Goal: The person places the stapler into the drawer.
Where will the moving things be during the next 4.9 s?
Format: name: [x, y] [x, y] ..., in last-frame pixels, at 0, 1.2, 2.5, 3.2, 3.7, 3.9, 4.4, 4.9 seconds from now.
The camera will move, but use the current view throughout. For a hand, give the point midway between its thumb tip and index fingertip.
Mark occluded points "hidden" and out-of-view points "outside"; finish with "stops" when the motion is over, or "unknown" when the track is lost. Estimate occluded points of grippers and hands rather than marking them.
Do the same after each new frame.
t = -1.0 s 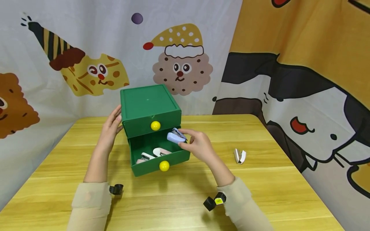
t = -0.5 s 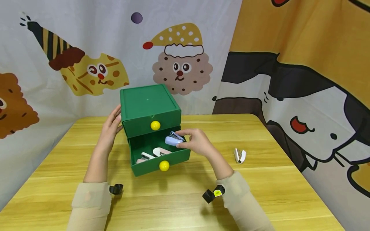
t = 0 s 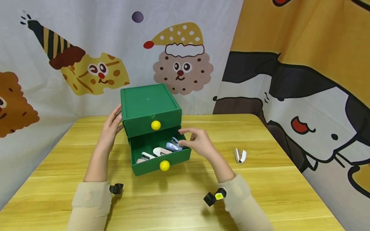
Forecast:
green drawer with yellow knob: [160, 156] [160, 156] [156, 144] [155, 139] stops
right hand: [179, 138] [170, 167] [159, 149] [157, 141] [161, 151] [159, 153] [158, 155] [161, 163]

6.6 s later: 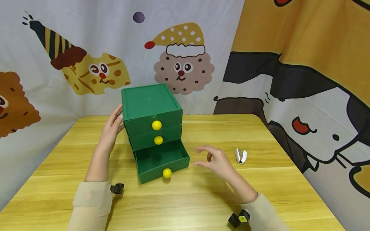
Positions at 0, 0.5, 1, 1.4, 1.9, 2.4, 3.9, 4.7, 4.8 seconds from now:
white stapler: [241, 157] [241, 157] [241, 157] [240, 156] [239, 155] [233, 152] [185, 149] [177, 151] [176, 151]
right hand: [195, 157] [224, 150] [237, 150] [241, 153] [239, 155] [233, 153] [184, 148] [175, 150] [174, 150]

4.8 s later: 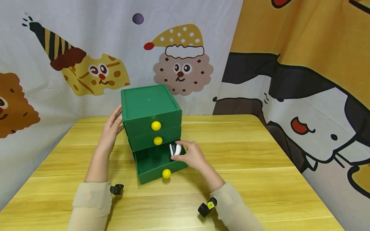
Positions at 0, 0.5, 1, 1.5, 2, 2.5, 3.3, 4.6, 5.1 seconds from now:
green drawer with yellow knob: [162, 164] [162, 164] [162, 164] [162, 164] [162, 165] [160, 163] [157, 155] [157, 152] [157, 152]
right hand: [174, 151] [176, 149] [174, 160] [171, 171] [168, 176] [165, 173] [161, 159] [165, 157] [192, 152]

